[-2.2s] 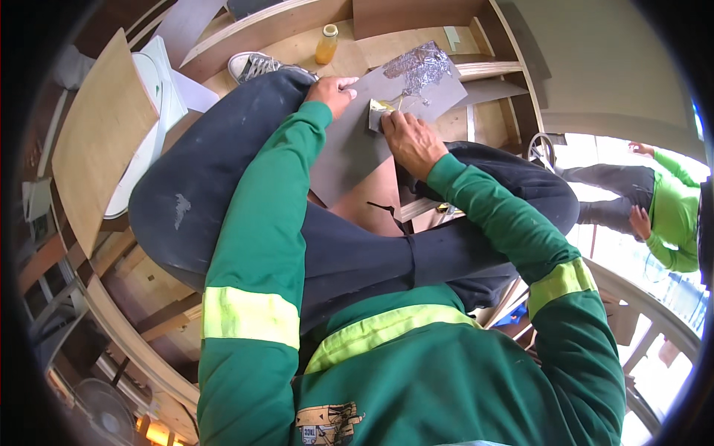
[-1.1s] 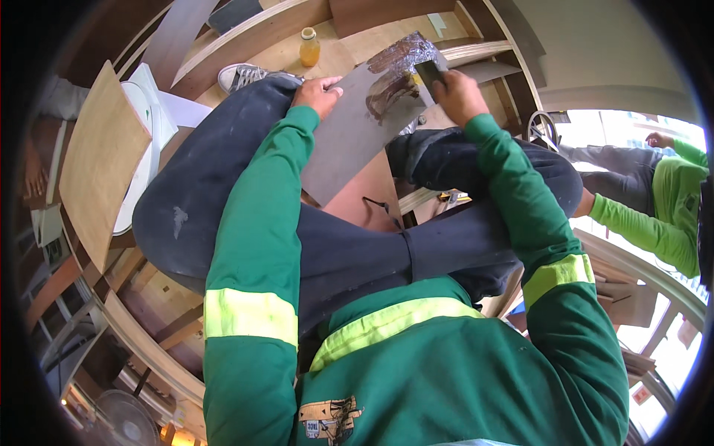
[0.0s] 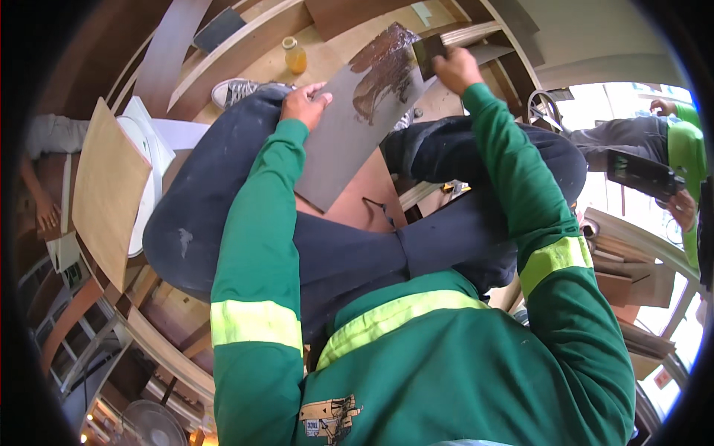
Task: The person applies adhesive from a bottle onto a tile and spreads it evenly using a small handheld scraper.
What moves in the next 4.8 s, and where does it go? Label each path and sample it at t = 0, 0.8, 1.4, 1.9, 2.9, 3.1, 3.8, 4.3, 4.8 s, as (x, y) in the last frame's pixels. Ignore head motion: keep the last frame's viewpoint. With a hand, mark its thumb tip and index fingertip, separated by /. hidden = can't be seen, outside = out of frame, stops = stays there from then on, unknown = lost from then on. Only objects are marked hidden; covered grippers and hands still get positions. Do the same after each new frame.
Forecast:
grey-brown rectangular laminate tile: (355, 117) (352, 110) (308, 87) (293, 96) (289, 87) (290, 90) (288, 90) (296, 90) (294, 94)
small dark flat scraper: (430, 55) (454, 44) (481, 31) (384, 76) (385, 67) (378, 77) (367, 100) (377, 118) (384, 102)
left hand: (330, 96)/(321, 85) (319, 85)/(312, 77) (296, 37)/(292, 38) (284, 55)/(278, 36) (290, 100)/(286, 101) (289, 105)/(287, 112) (289, 105)/(287, 113) (293, 104)/(290, 110) (291, 108)/(287, 115)
right hand: (436, 57)/(442, 57) (463, 46)/(464, 43) (496, 41)/(489, 30) (396, 73)/(388, 59) (396, 70)/(395, 64) (393, 82)/(390, 76) (378, 98)/(379, 94) (392, 126)/(380, 119) (415, 102)/(401, 94)

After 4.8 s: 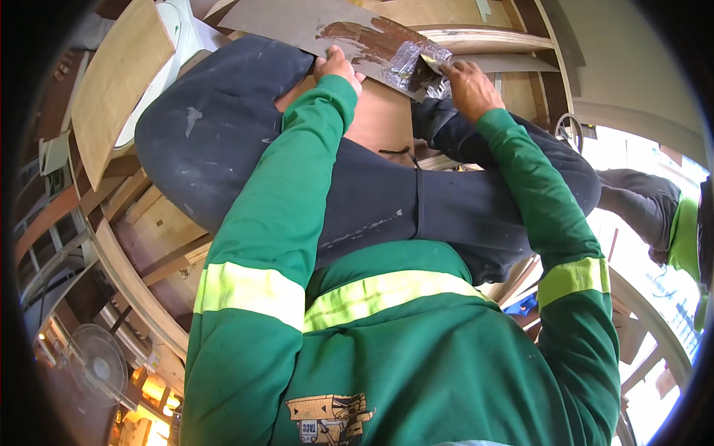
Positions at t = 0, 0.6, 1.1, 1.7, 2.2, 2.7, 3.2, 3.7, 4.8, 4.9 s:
small dark flat scraper: (427, 70) (442, 56) (449, 48) (422, 67) (435, 64) (435, 79) (438, 81) (442, 77) (482, 69) (465, 61)
right hand: (457, 80)/(446, 68) (466, 72)/(454, 59) (470, 59)/(463, 52) (447, 69)/(444, 64) (452, 73)/(449, 69) (463, 94)/(455, 84) (458, 98)/(450, 87) (467, 99)/(456, 87) (489, 74)/(492, 74) (479, 69)/(476, 61)

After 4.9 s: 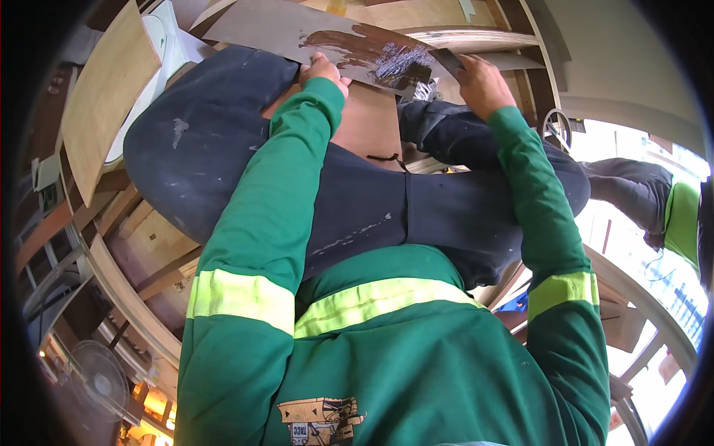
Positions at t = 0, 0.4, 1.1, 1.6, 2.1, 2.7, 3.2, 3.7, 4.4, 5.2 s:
grey-brown rectangular laminate tile: (324, 38) (323, 39) (322, 39) (321, 38) (320, 38) (319, 41) (320, 42) (324, 36) (312, 40) (267, 43)
small dark flat scraper: (447, 61) (407, 76) (414, 90) (413, 83) (434, 90) (429, 99) (397, 85) (445, 64) (420, 86) (361, 64)
left hand: (318, 55)/(304, 65) (319, 54)/(304, 67) (319, 52)/(306, 63) (315, 53)/(309, 59) (311, 52)/(305, 57) (313, 58)/(299, 63) (309, 55)/(302, 55) (318, 47)/(310, 51) (334, 48)/(335, 56) (293, 57)/(315, 75)
right hand: (462, 69)/(458, 61) (431, 89)/(424, 80) (434, 113)/(424, 97) (445, 93)/(427, 78) (459, 99)/(442, 87) (460, 100)/(434, 91) (432, 87)/(405, 76) (453, 72)/(451, 64) (426, 89)/(429, 90) (373, 70)/(379, 71)

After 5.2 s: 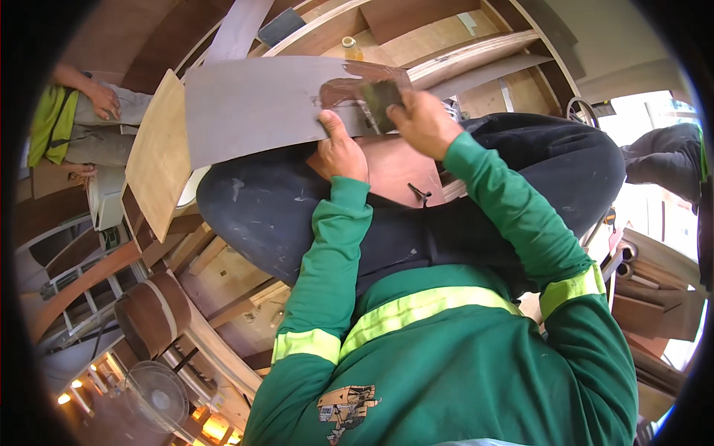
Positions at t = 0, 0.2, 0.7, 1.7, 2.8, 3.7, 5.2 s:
grey-brown rectangular laminate tile: (299, 100) (274, 114) (279, 123) (269, 134) (258, 109) (253, 114) (260, 110)
small dark flat scraper: (382, 105) (410, 74) (353, 132) (371, 114) (389, 107) (410, 64) (394, 64)
left hand: (323, 110)/(347, 120) (289, 123)/(302, 113) (282, 129)/(296, 117) (282, 141)/(286, 129) (238, 149)/(245, 113) (265, 144)/(263, 115) (286, 138)/(286, 111)
right hand: (392, 108)/(399, 107) (418, 89)/(419, 91) (382, 145)/(367, 131) (387, 119)/(393, 115) (406, 106)/(399, 108) (419, 67)/(419, 65) (406, 63)/(405, 66)

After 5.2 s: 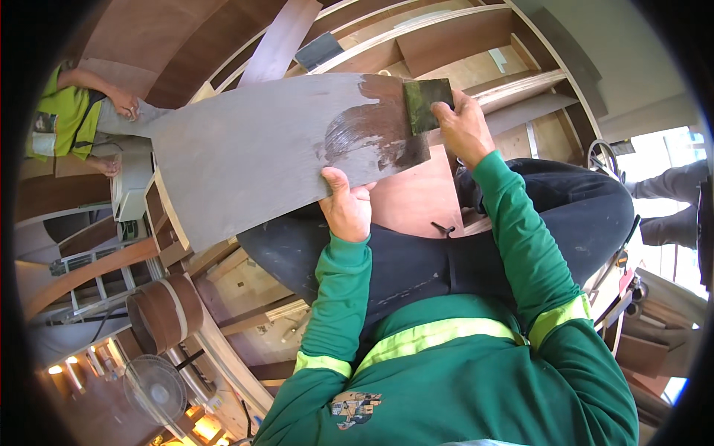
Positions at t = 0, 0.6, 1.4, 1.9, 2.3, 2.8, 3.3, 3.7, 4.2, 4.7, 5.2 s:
grey-brown rectangular laminate tile: (299, 139) (322, 140) (435, 117) (444, 133) stops
small dark flat scraper: (428, 105) (394, 106) (547, 64) (553, 84) (573, 87) (571, 90) (561, 79) (549, 64) stops
bottle of amber adhesive: (389, 87) (389, 87) (389, 87) (389, 87) (379, 90) (385, 94) (372, 45) (416, 74) (417, 127) (427, 131) (429, 131)
left hand: (324, 172)/(323, 143) (353, 164)/(353, 141) (443, 115)/(452, 116) (475, 141)/(481, 159) (379, 94)/(349, 80) (396, 107)/(384, 85) (388, 49)/(366, 28) (436, 87)/(404, 49) (435, 143)/(409, 103) (442, 150)/(422, 108) (443, 151)/(426, 110)
right hand: (440, 105)/(438, 106) (405, 107)/(401, 105) (559, 74)/(554, 67) (565, 91)/(562, 86) (583, 95)/(580, 89) (581, 97)/(578, 92) (568, 92)/(566, 87) (560, 83)/(557, 72) stops

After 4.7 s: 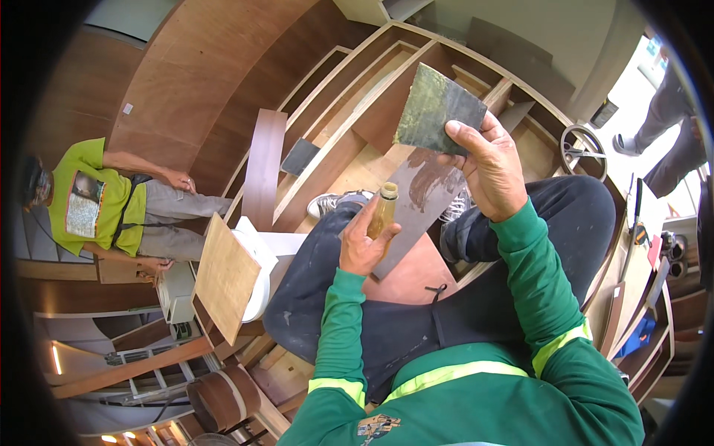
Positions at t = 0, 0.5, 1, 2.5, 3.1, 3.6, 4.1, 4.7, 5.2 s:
small dark flat scraper: (438, 110) (438, 111) (441, 123) (481, 137) (473, 134) (472, 133) (470, 133) (471, 132) (432, 164)
bottle of amber adhesive: (383, 216) (384, 216) (386, 212) (378, 202) (378, 202) (385, 189) (375, 203) (383, 206) (370, 228)
left hand: (402, 228)/(377, 195) (403, 228)/(380, 196) (402, 227)/(380, 195) (379, 214)/(367, 199) (379, 214)/(366, 199) (388, 203)/(373, 189) (377, 215)/(363, 200) (379, 224)/(368, 206) (376, 223)/(375, 215)
right hand: (456, 126)/(453, 106) (454, 126)/(453, 107) (451, 131)/(451, 117) (481, 112)/(482, 99) (480, 114)/(480, 101) (482, 114)/(482, 102) (480, 115)/(480, 102) (481, 114)/(483, 102) (442, 157)/(446, 149)

